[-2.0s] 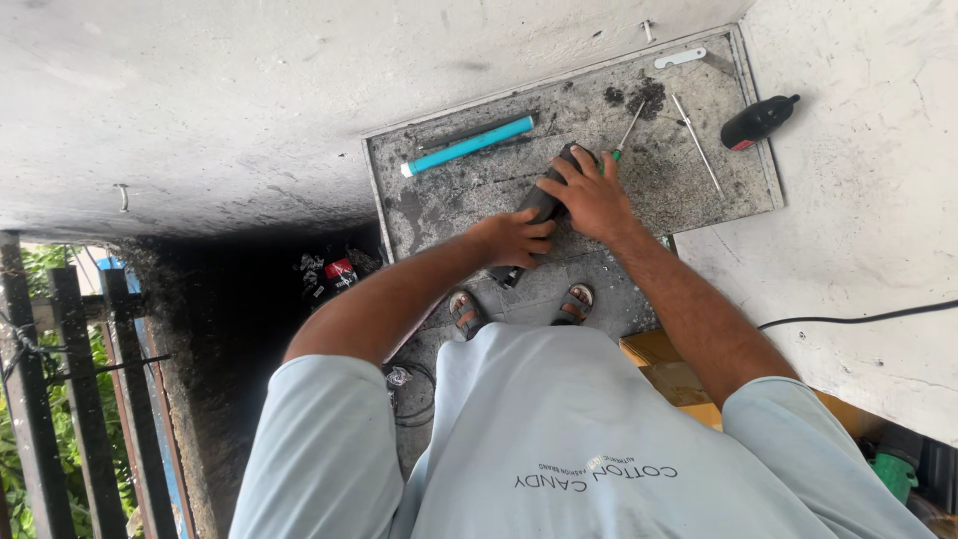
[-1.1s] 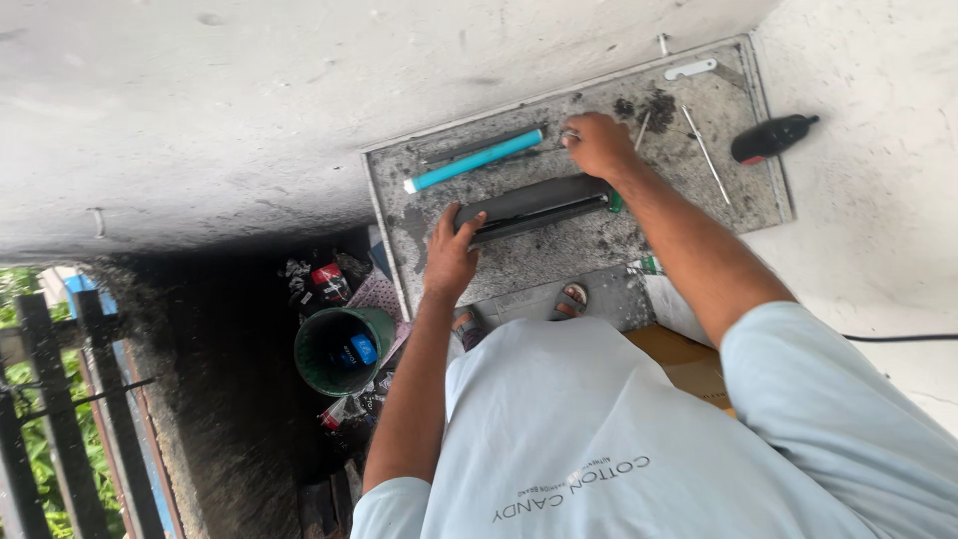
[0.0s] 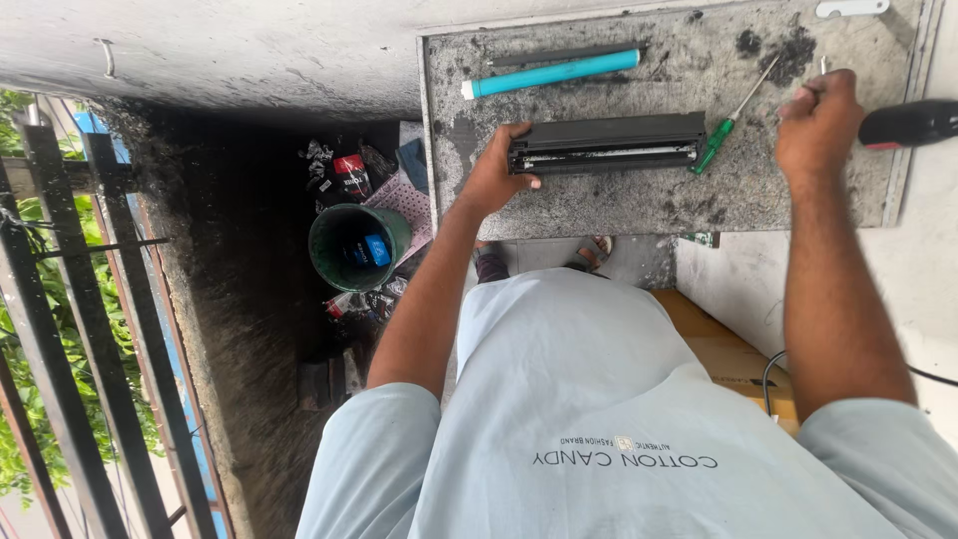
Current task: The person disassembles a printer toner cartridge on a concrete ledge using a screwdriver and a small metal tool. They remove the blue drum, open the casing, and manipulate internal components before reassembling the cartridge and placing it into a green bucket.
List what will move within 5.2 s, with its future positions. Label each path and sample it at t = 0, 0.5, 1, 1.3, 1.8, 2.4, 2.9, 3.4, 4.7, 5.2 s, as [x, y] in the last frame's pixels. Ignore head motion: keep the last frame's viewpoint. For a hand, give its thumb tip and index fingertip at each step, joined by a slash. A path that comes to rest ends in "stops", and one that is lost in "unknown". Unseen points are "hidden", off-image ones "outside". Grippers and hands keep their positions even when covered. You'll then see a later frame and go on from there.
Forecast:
black toner cartridge: [608, 144] [599, 152] [598, 158] [596, 166] [595, 170] [595, 154] [600, 156] [600, 154] [596, 155] [586, 154]
small metal pick tool: [688, 133] [553, 180] [533, 184] [534, 187] [537, 191] [543, 172] [535, 184] [534, 185] [764, 178] [764, 178]
left hand: [541, 184]/[529, 125] [531, 192]/[522, 133] [532, 195]/[520, 139] [520, 199]/[524, 136] [507, 197]/[521, 138] [518, 202]/[514, 134] [531, 199]/[523, 133] [520, 202]/[521, 136] [529, 203]/[515, 137] [511, 200]/[510, 142]
right hand: [802, 97]/[806, 88] [543, 191]/[543, 180] [522, 186]/[522, 180] [521, 191]/[524, 187] [526, 191]/[528, 185] [535, 175]/[535, 174] [523, 187]/[526, 183] [520, 187]/[526, 182] [586, 180]/[593, 178] [519, 194]/[505, 184]

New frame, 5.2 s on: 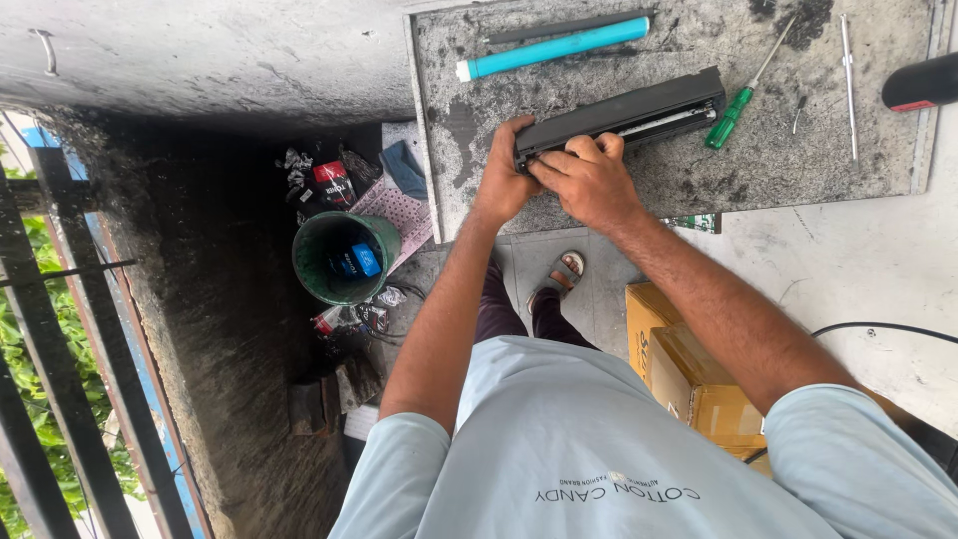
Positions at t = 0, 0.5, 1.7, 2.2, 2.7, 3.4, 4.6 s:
black toner cartridge: [620, 118] [615, 122] [653, 114] [596, 119] [618, 114] [631, 119] [629, 109]
green-handled screwdriver: [748, 87] [748, 87] [748, 87] [773, 98] [705, 239] [658, 280] [657, 271]
left hand: [539, 183]/[530, 118] [524, 183]/[523, 118] [600, 173]/[610, 92] [612, 187]/[549, 154] [657, 174]/[589, 115] [663, 164]/[619, 93] [654, 154]/[609, 87]
right hand: [550, 176]/[534, 167] [547, 170]/[529, 166] [756, 77]/[766, 98] [760, 118]/[765, 123] [704, 263]/[707, 239] [659, 299]/[659, 275] [657, 288]/[651, 267]

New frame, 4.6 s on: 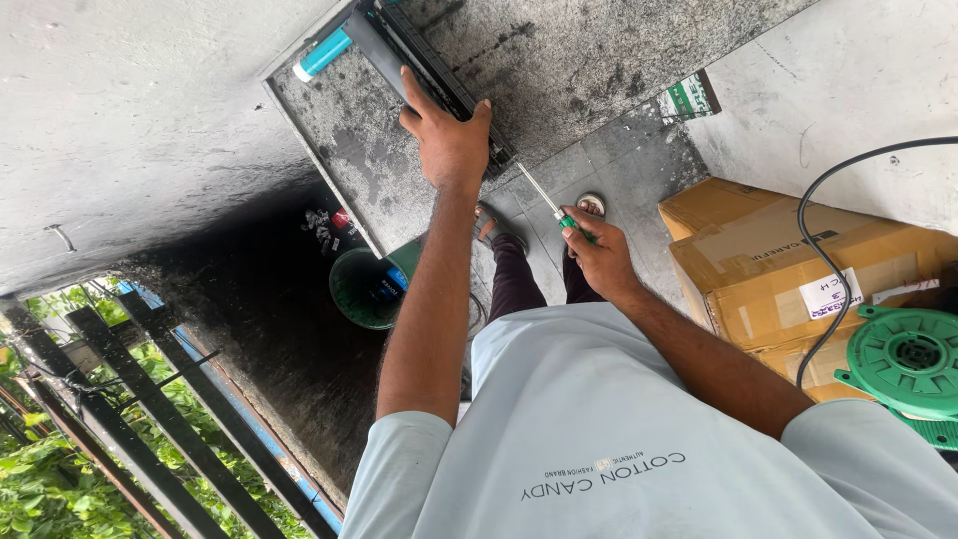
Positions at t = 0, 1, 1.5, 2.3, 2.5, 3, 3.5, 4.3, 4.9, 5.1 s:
black toner cartridge: [428, 78] [426, 77] [434, 77] [415, 76] [409, 61] [412, 62] [411, 56] [467, 54] [476, 101] [475, 95]
green-handled screwdriver: [560, 214] [561, 206] [549, 206] [552, 206] [548, 206] [606, 133] outside [596, 42] stops
small metal pick tool: outside outside outside outside outside outside outside [539, 72] [462, 158] [404, 193]
left hand: [484, 106]/[393, 70] [479, 100]/[390, 62] [479, 92]/[388, 56] [475, 94]/[387, 60] [479, 90]/[383, 51] [478, 92]/[387, 52] [483, 94]/[387, 46] [450, 147]/[456, 55] [463, 180]/[411, 144] [459, 180]/[398, 146]
right hand: [565, 232]/[559, 210] [567, 212]/[569, 201] [558, 205]/[558, 223] [559, 205]/[564, 206] [564, 195]/[558, 203] [614, 137]/[617, 132] [609, 15]/outside outside [483, 147]/[479, 143] [432, 177]/[432, 172]

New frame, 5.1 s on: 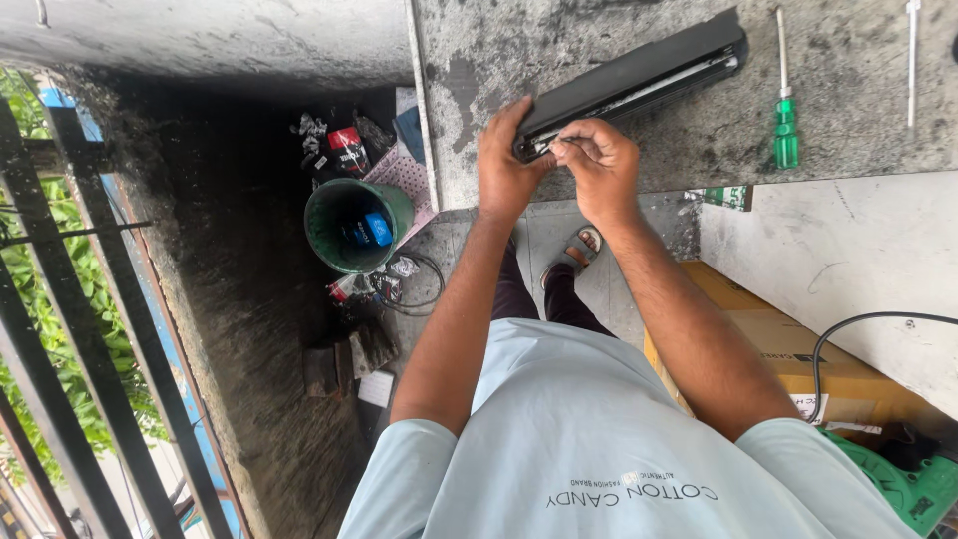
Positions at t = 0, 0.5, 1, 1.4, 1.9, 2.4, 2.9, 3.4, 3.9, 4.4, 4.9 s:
black toner cartridge: [629, 85] [625, 92] [627, 96] [630, 96] [638, 90] [638, 90] [641, 99] [648, 109] [646, 108] stops
small metal pick tool: [566, 141] [554, 158] [551, 156] [550, 163] [548, 164] [553, 176] stops
left hand: [560, 159]/[525, 96] [557, 167]/[525, 106] [549, 176]/[528, 105] [555, 171]/[528, 105] [558, 155]/[536, 95] [560, 156]/[534, 96] [560, 162]/[539, 100] [559, 175]/[545, 102] [558, 181]/[543, 106] [556, 184]/[544, 109] [547, 179]/[539, 111]
right hand: [557, 142]/[561, 137] [538, 160]/[549, 157] [541, 158]/[553, 156] [537, 166]/[550, 164] [542, 178]/[550, 178] [545, 180]/[551, 178] [557, 177]/[556, 196] stops

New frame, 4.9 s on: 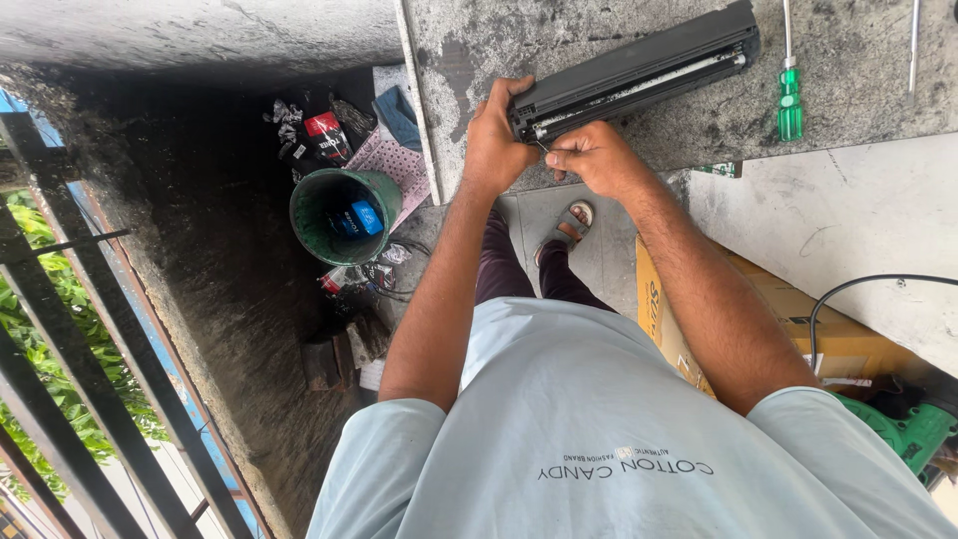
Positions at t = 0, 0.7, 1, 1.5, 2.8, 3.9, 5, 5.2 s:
right hand: [547, 158]/[551, 171] [546, 153]/[548, 166] [562, 141]/[556, 147] [548, 150]/[539, 141] [529, 134]/[528, 136] [529, 135]/[529, 137] [539, 136]/[537, 138] [537, 137]/[537, 139]

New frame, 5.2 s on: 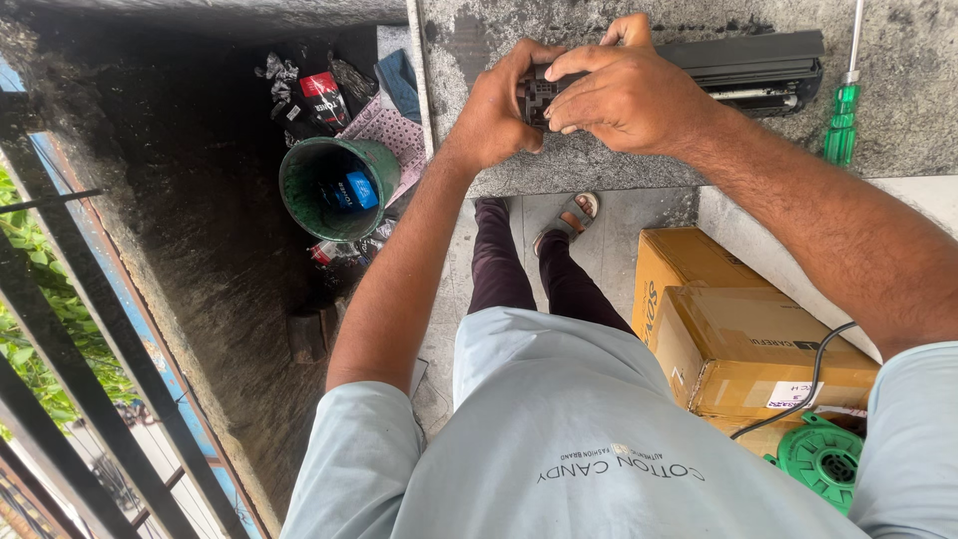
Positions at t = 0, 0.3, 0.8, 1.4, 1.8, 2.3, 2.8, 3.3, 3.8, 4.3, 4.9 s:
black toner cartridge: [677, 73] [675, 76] [672, 74] [672, 75] [670, 80] [674, 87] [671, 97] [666, 96] [667, 99] [651, 106] [662, 123]
left hand: [544, 147]/[557, 58] [544, 149]/[559, 61] [570, 146]/[560, 47] [558, 149]/[561, 51] [557, 153]/[564, 57] [555, 154]/[565, 58] [554, 154]/[564, 57] [552, 153]/[558, 57] [548, 158]/[556, 61] [537, 153]/[551, 67] [549, 180]/[565, 87]
right hand: [558, 129]/[558, 131] [562, 128]/[557, 132] [565, 130]/[562, 134] [565, 129]/[560, 133] [569, 132]/[568, 129] [581, 143]/[568, 147] [569, 164]/[563, 161] [560, 173]/[554, 161] [560, 178]/[556, 164] [558, 159]/[544, 166] [556, 195]/[549, 184]

